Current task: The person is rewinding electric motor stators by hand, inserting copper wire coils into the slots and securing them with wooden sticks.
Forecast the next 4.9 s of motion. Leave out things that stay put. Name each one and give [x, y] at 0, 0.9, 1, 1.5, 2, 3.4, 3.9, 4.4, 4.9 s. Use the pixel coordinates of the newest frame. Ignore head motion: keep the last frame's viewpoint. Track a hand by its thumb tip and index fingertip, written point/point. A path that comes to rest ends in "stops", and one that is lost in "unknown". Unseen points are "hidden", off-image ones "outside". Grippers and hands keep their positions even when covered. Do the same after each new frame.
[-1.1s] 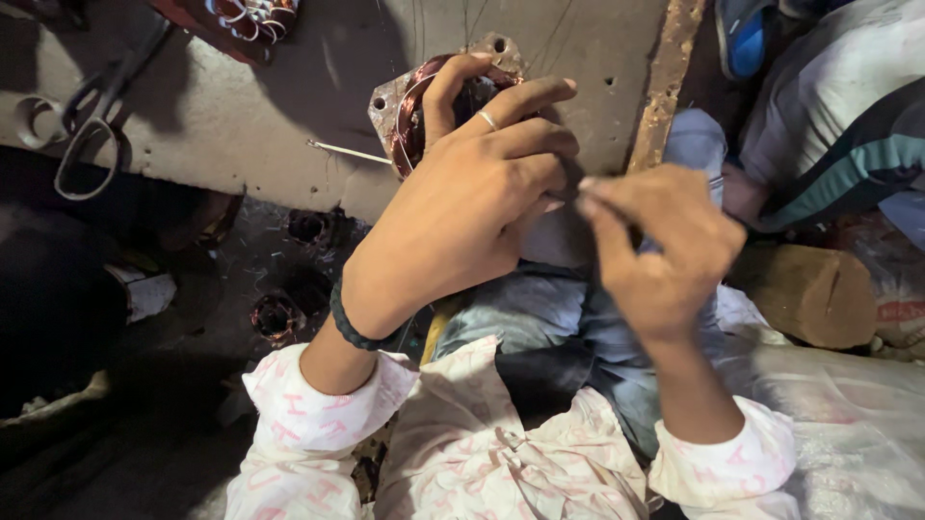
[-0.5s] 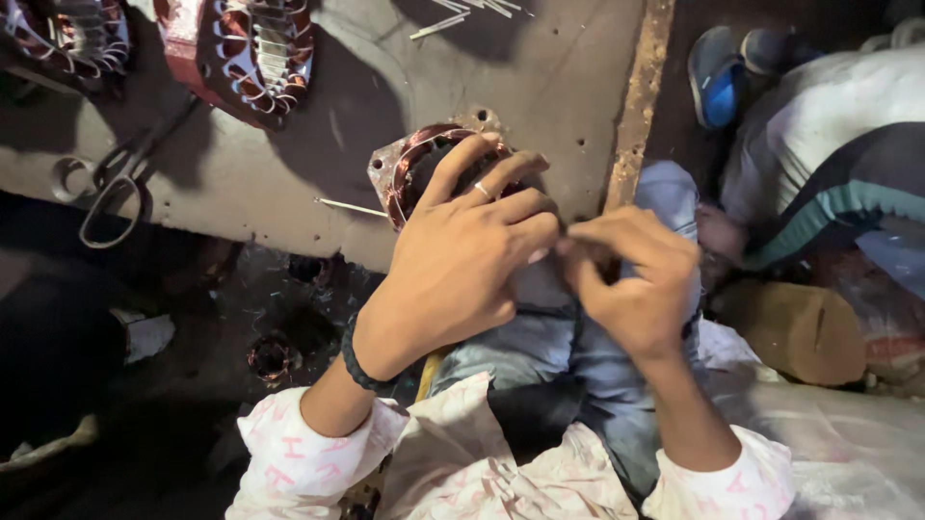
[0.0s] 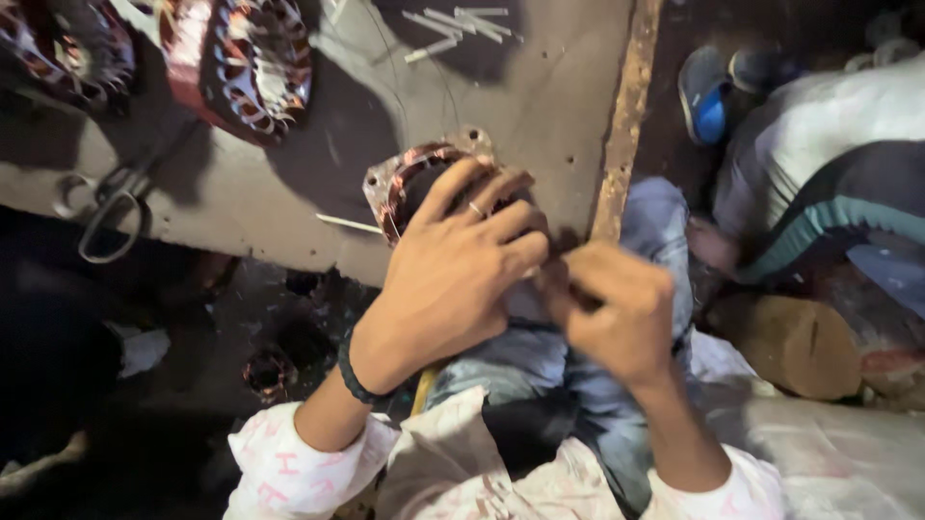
left hand: [498, 291]/[528, 262] [500, 287]/[532, 263] [501, 288]/[531, 265] [509, 291]/[534, 269] [520, 290]/[521, 267] [512, 290]/[518, 275] [514, 295]/[531, 270] [461, 342]/[396, 293] [394, 256]/[387, 251]
right hand: [555, 279]/[562, 269] [555, 286]/[567, 279] [559, 290]/[569, 279] [560, 289]/[566, 278] [602, 292]/[611, 256] [566, 278]/[571, 273] [662, 260]/[676, 248] [578, 244]/[561, 205] [508, 311]/[510, 278]

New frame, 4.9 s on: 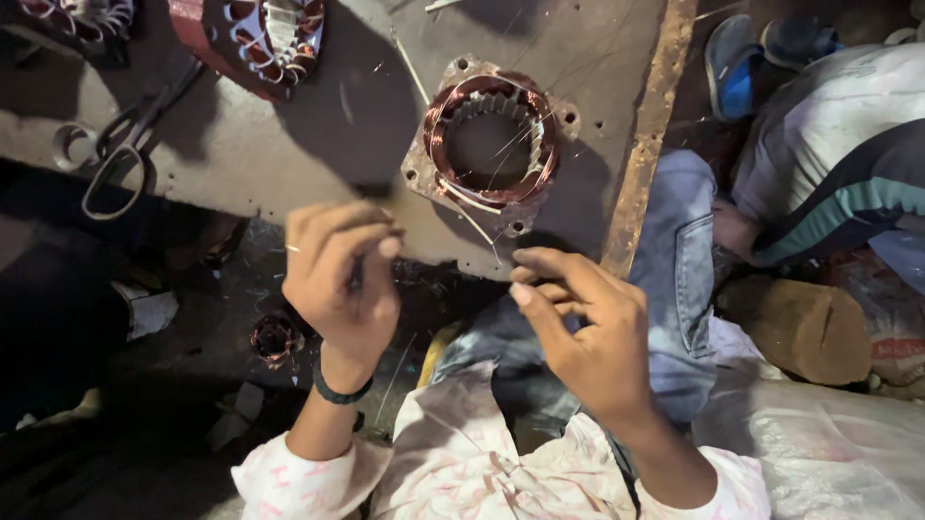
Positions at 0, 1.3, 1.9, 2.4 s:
small stator with copper windings: [490, 142] [492, 155] [495, 156] [487, 171]
left hand: [402, 226]/[394, 220] [500, 256]/[509, 226] [496, 269]/[509, 227] [478, 270]/[466, 249]
right hand: [519, 288]/[522, 254] [537, 251]/[533, 219] [508, 254]/[609, 127] [532, 270]/[544, 235]

